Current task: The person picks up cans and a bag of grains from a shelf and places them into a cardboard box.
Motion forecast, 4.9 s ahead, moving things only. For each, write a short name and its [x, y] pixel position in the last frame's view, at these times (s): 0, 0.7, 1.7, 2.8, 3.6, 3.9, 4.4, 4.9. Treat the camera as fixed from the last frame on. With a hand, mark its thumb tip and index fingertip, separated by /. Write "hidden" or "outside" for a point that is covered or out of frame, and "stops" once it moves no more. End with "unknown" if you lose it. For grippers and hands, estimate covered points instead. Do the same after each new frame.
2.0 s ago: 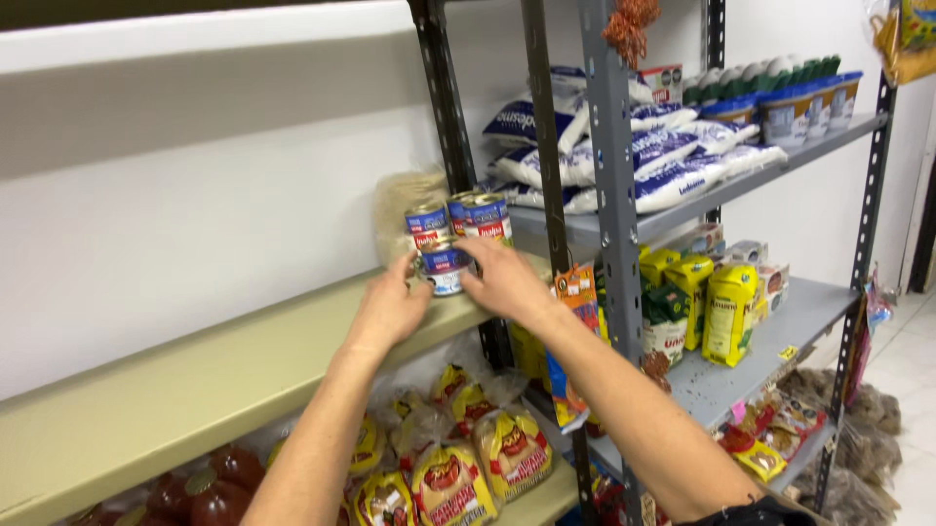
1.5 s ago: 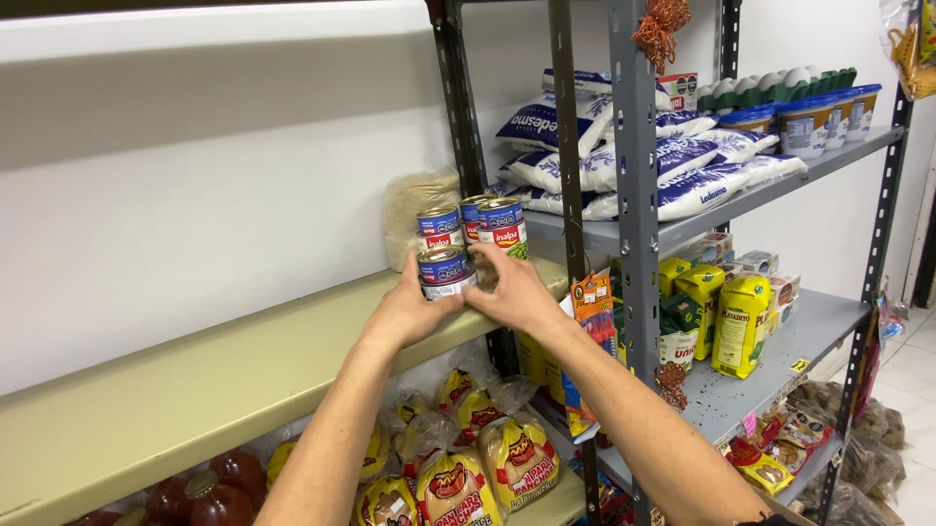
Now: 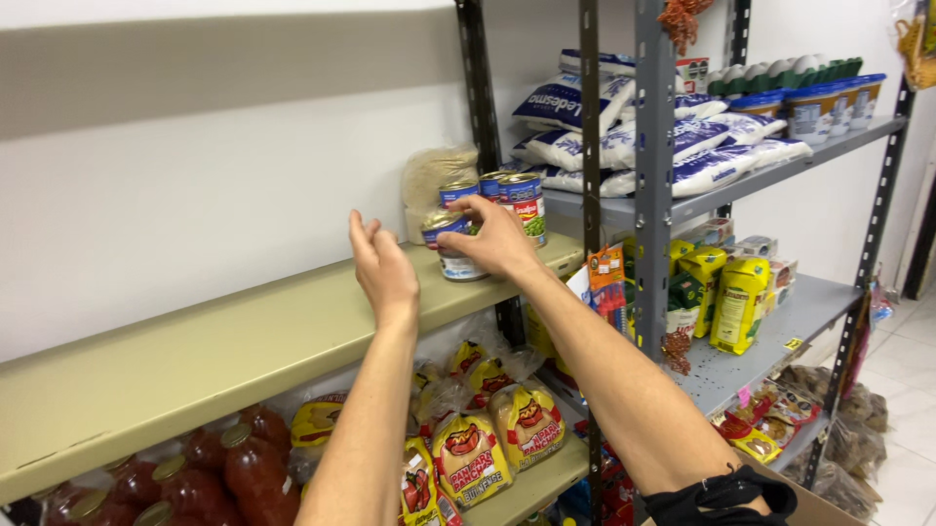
short white-label tuna can: [461, 264] [448, 256] [615, 423] outside outside outside outside outside
left hand: [395, 241]/[366, 216] [383, 232]/[377, 223] [617, 450]/[582, 394] outside outside outside outside outside
right hand: [436, 243]/[449, 208] [416, 276]/[422, 263] [626, 448]/[636, 396] outside outside outside outside outside

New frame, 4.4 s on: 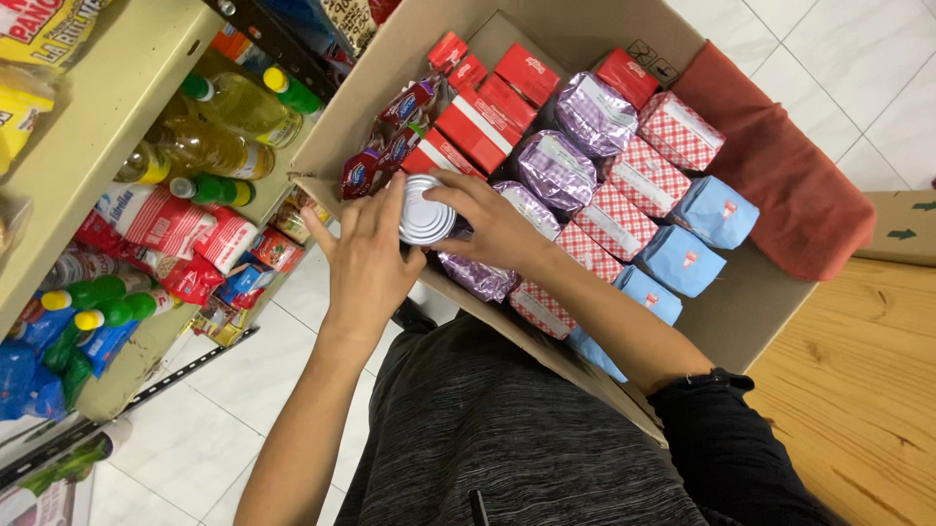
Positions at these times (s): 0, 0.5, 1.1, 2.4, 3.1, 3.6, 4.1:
small blue can with gold lid: hidden hidden hidden hidden [297, 196] [461, 158] [455, 165]
left hand: [411, 258]/[397, 175] [399, 257]/[375, 179] outside unknown
right hand: [426, 247]/[423, 195] [432, 248]/[423, 189] outside unknown

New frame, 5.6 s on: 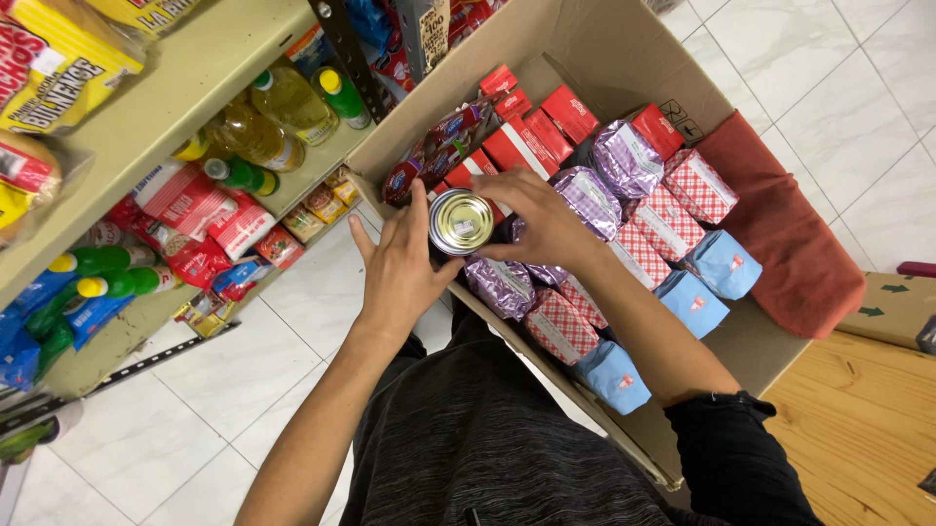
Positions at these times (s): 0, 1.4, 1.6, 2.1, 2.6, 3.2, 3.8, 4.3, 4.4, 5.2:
small blue can with gold lid: hidden hidden hidden hidden hidden [554, 231] [548, 265] [550, 266] [554, 261] hidden

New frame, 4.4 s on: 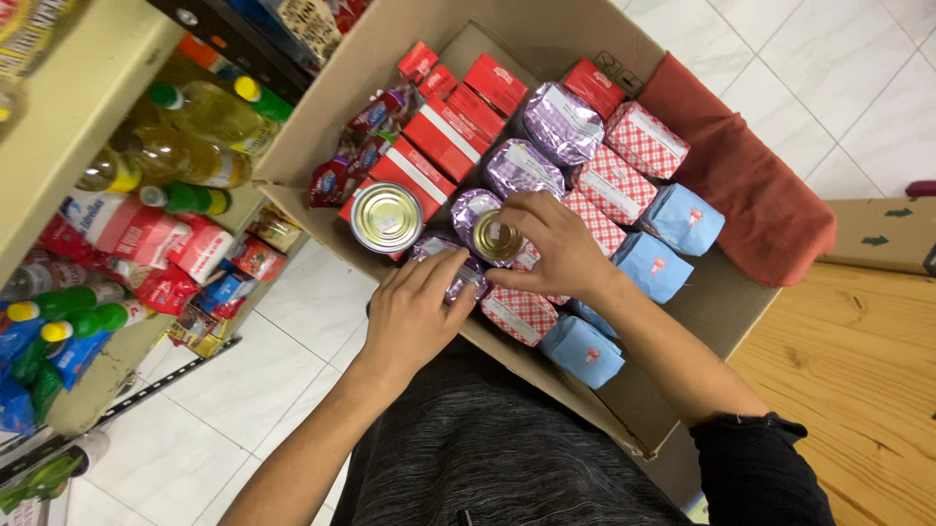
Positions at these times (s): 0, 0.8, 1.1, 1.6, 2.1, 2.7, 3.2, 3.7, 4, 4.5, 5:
Inalpa can of green peas: hidden hidden hidden hidden hidden hidden [50, 79] [435, 142] [450, 166] stops
left hand: [473, 288]/[464, 247] outside unknown
right hand: [480, 277]/[485, 217] outside unknown

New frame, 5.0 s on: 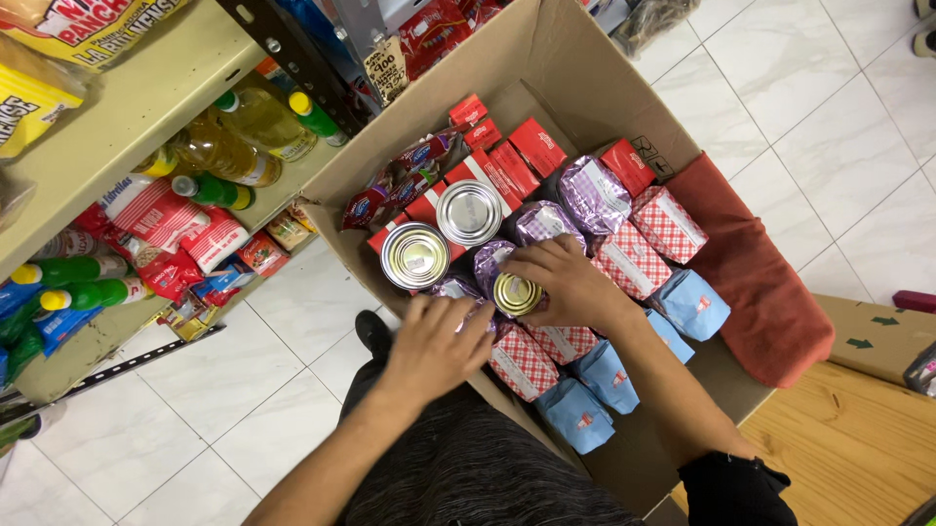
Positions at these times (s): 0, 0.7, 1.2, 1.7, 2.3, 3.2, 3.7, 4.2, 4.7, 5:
small blue can with gold lid: [516, 292] [472, 209] [469, 209] hidden hidden hidden hidden [470, 239] stops
small blue can with gold lid: hidden hidden hidden hidden hidden hidden hidden hidden [401, 510] [492, 258]
left hand: [493, 332]/[493, 302] [472, 279]/[449, 217] [461, 283]/[441, 215] [361, 276]/[333, 211] unknown
right hand: [518, 325]/[501, 266] [467, 248]/[493, 182] [462, 248]/[481, 171] [398, 266]/[424, 264] unknown

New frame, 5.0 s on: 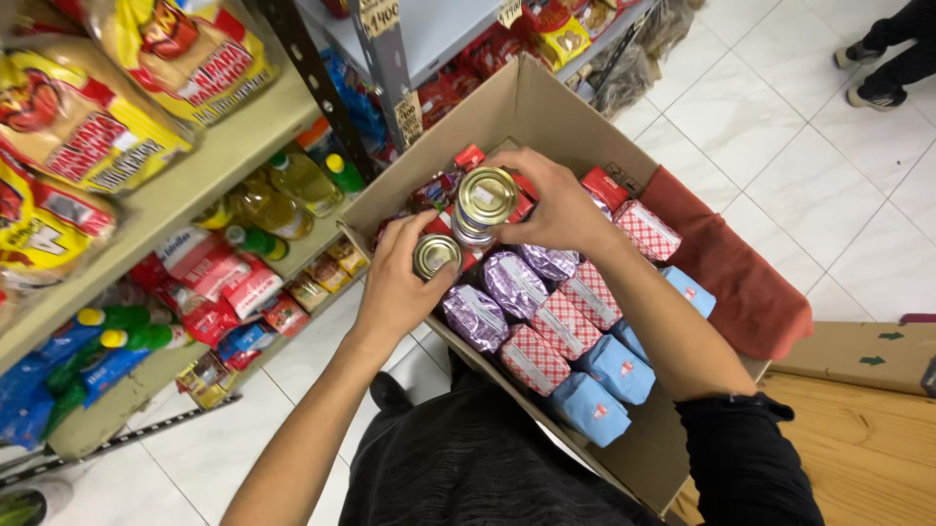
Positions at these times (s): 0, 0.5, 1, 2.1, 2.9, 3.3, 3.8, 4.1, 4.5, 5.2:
small blue can with gold lid: [487, 197] [480, 202] [480, 199] [482, 234] stops
left hand: [452, 264]/[435, 210] [451, 292]/[427, 236] [450, 291]/[425, 235] [77, 185]/outside unknown
right hand: [493, 229]/[487, 162] [484, 237]/[480, 176] [485, 239]/[483, 177] outside/[30, 208] unknown

